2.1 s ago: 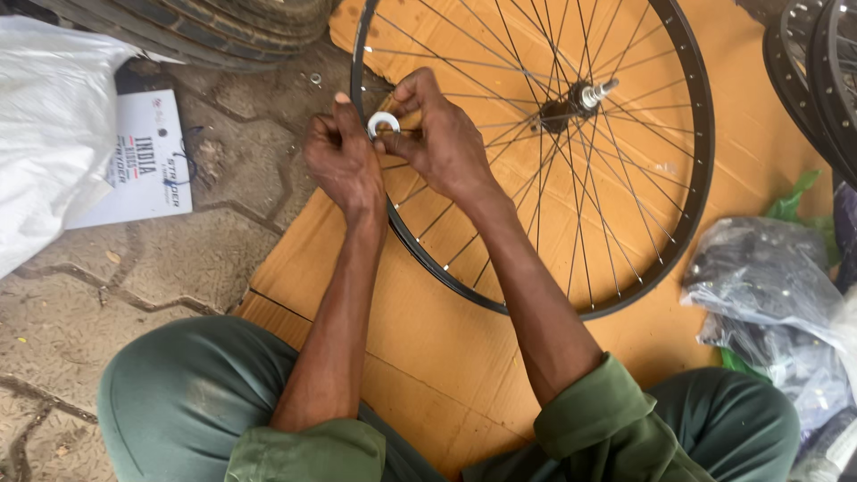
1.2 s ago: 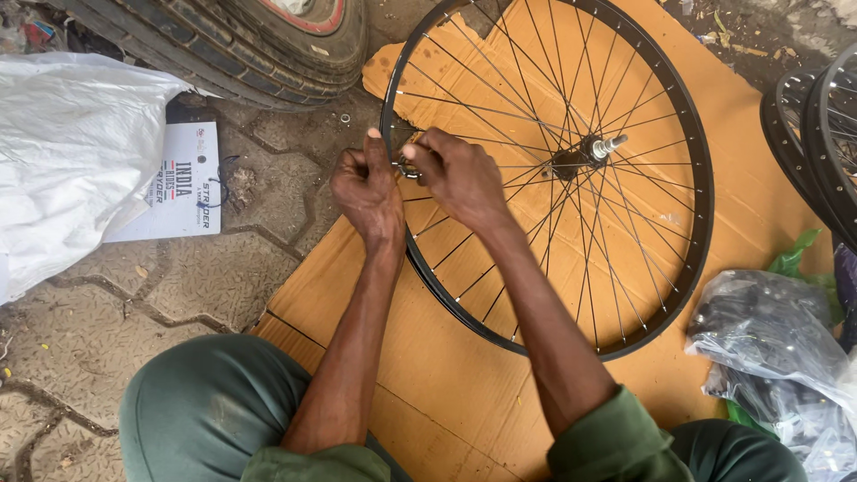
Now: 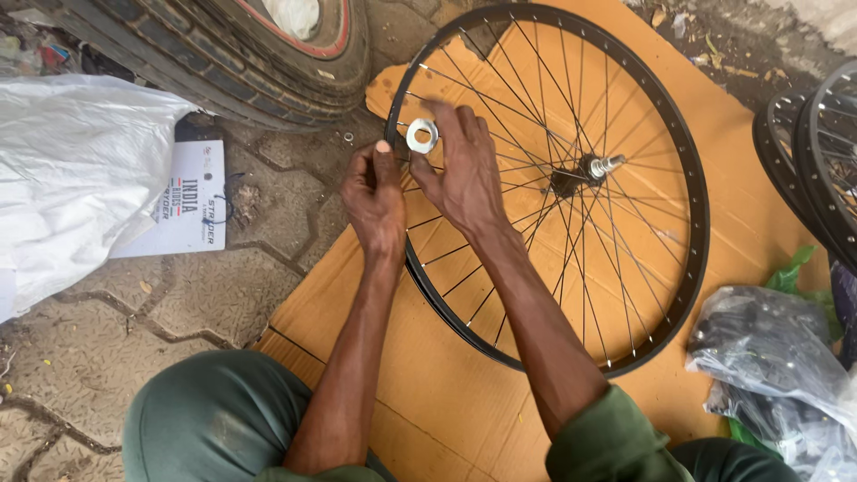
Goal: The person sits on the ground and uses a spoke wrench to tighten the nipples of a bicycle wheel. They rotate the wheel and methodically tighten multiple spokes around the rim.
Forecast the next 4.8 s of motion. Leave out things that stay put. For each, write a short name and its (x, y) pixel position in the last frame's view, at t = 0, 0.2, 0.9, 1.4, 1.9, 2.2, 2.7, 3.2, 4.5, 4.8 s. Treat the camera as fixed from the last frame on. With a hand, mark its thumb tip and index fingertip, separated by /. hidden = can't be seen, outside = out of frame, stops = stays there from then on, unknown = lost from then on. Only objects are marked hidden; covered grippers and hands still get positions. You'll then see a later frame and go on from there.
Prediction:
round silver spoke wrench: (422, 135) (417, 157) (408, 163) (407, 161) (408, 160) (407, 163) (408, 159) (410, 157) (407, 158) (425, 166)
left hand: (380, 145)/(392, 152) (380, 145)/(395, 155) (381, 148)/(398, 159) (380, 147)/(396, 157) (381, 147)/(397, 156) (379, 144)/(396, 155) (378, 146)/(397, 157) (381, 149)/(397, 159) (378, 145)/(386, 171) (379, 144)/(383, 174)
right hand: (420, 159)/(427, 110) (416, 171)/(409, 151) (419, 180)/(424, 159) (412, 182)/(422, 169) (409, 186)/(412, 163) (422, 186)/(426, 175) (403, 184)/(412, 157) (396, 159)/(406, 136) (404, 175)/(424, 166) (434, 165)/(428, 150)

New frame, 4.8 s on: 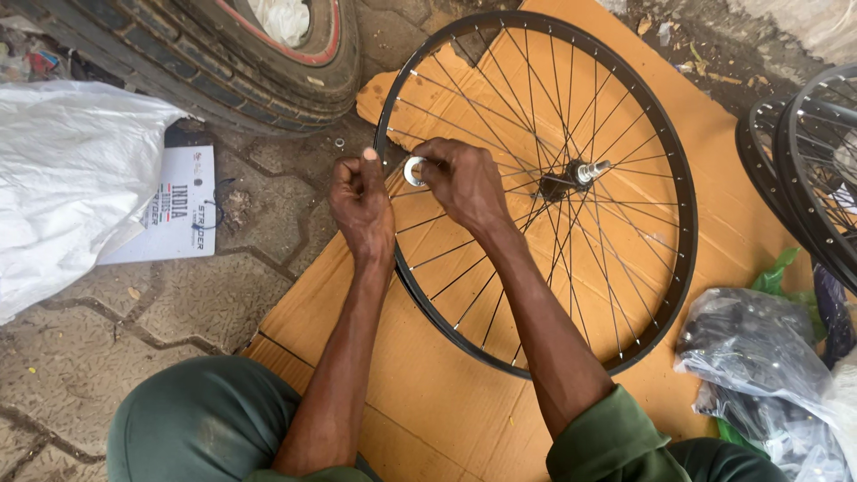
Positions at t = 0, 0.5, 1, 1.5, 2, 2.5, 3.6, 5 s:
round silver spoke wrench: (416, 171) (403, 194) stops
right hand: (425, 170)/(419, 156) (408, 204)/(397, 177) (393, 205)/(398, 193) (401, 210)/(414, 196) (406, 211)/(412, 186) (413, 211)/(409, 182) (395, 206)/(402, 193) (413, 200)/(417, 183)

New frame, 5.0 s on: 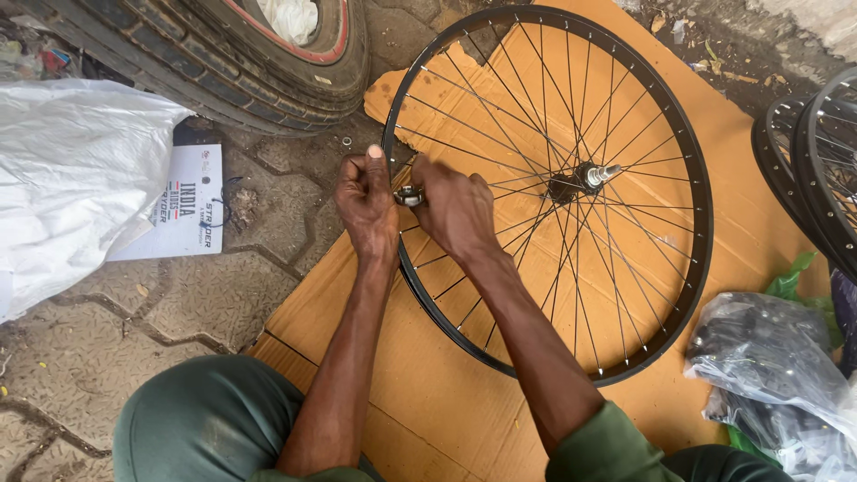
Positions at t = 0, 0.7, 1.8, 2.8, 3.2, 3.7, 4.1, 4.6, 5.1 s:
round silver spoke wrench: (408, 195) (414, 151) (407, 167) (407, 160) (406, 161) (406, 161) (418, 198) (409, 195) (408, 196)
left hand: (374, 148)/(381, 177) (379, 145)/(395, 150) (373, 149)/(388, 177) (375, 152)/(384, 173) (376, 149)/(386, 177) (375, 150)/(385, 177) (352, 147)/(378, 201) (358, 148)/(384, 195) (354, 145)/(377, 200)
right hand: (420, 199)/(424, 182) (415, 174)/(418, 155) (415, 184)/(424, 173) (397, 173)/(405, 148) (395, 178)/(407, 164) (400, 179)/(416, 163) (419, 215)/(417, 187) (398, 212)/(406, 193) (410, 216)/(431, 182)

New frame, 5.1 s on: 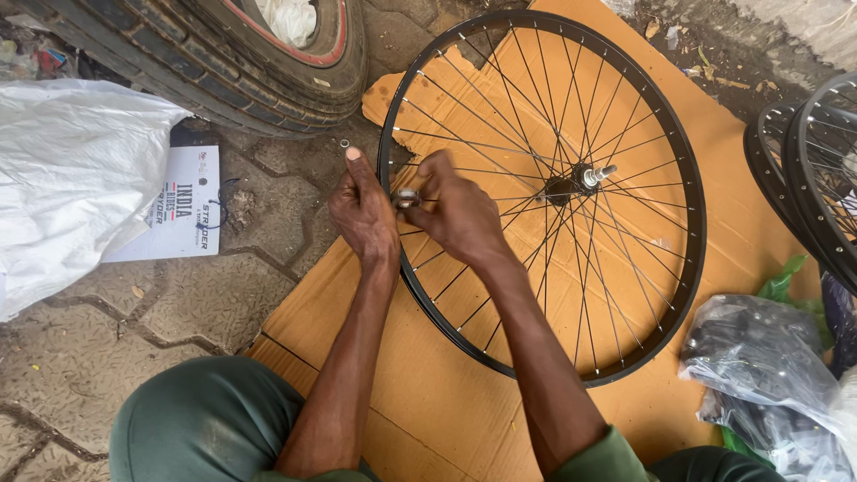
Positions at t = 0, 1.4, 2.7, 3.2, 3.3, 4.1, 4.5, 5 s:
round silver spoke wrench: (406, 198) (404, 201) (413, 172) (403, 172) stops
left hand: (351, 147)/(375, 202) (371, 150)/(380, 198) (373, 150)/(382, 173) stops
right hand: (407, 218)/(428, 184) (405, 218)/(413, 194) (411, 190)/(410, 161) (405, 194)/(413, 179) (402, 179)/(408, 175) (402, 191)/(406, 155) (399, 202)/(404, 178) (402, 194)/(403, 166)

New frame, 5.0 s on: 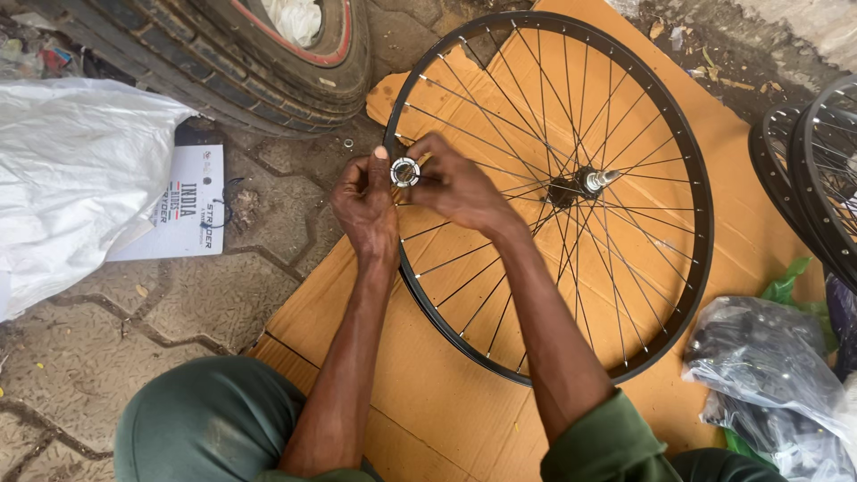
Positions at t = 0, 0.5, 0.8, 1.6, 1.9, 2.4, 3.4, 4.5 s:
round silver spoke wrench: (404, 171) (407, 171) (405, 173) (421, 171) (408, 200) (406, 202) (400, 171) (402, 177)
left hand: (378, 151)/(388, 169) (380, 152)/(390, 172) (377, 155)/(378, 169) (375, 150)/(381, 181) (375, 150)/(381, 179) (375, 148)/(381, 181) (375, 150)/(384, 138) (374, 154)/(378, 187)
right hand: (404, 193)/(406, 166) (399, 180)/(407, 165) (400, 199)/(408, 178) (414, 198)/(422, 168) (410, 224)/(405, 181) (425, 209)/(427, 191) (397, 191)/(406, 171) (410, 185)/(417, 163)

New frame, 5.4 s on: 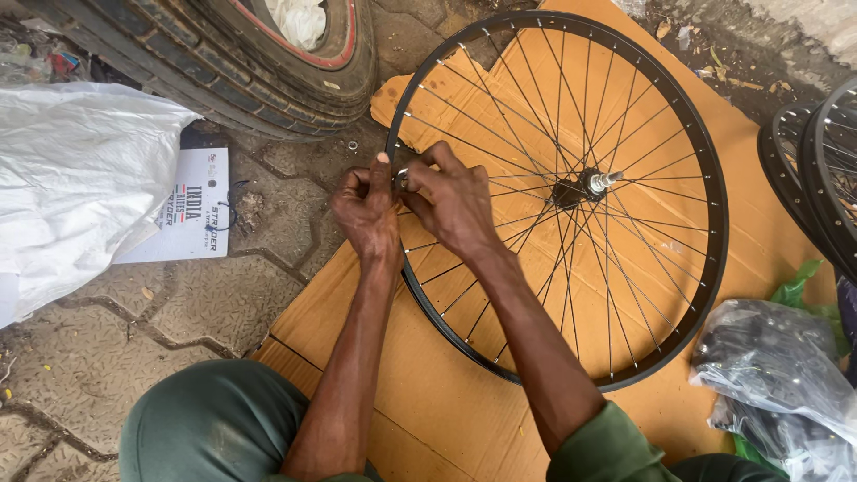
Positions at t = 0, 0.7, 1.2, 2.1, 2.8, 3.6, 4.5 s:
round silver spoke wrench: (404, 178) (409, 208) (408, 166) (409, 167) (410, 169) (408, 170) (412, 198)
left hand: (381, 157)/(387, 187) (379, 151)/(386, 179) (382, 153)/(393, 163) (383, 158)/(389, 164) (383, 157)/(387, 174) (379, 157)/(388, 176) (373, 154)/(372, 206)
right hand: (406, 202)/(414, 189) (414, 227)/(413, 202) (418, 190)/(425, 170) (398, 192)/(406, 168) (416, 190)/(418, 172) (411, 187)/(421, 174) (413, 218)/(414, 192)

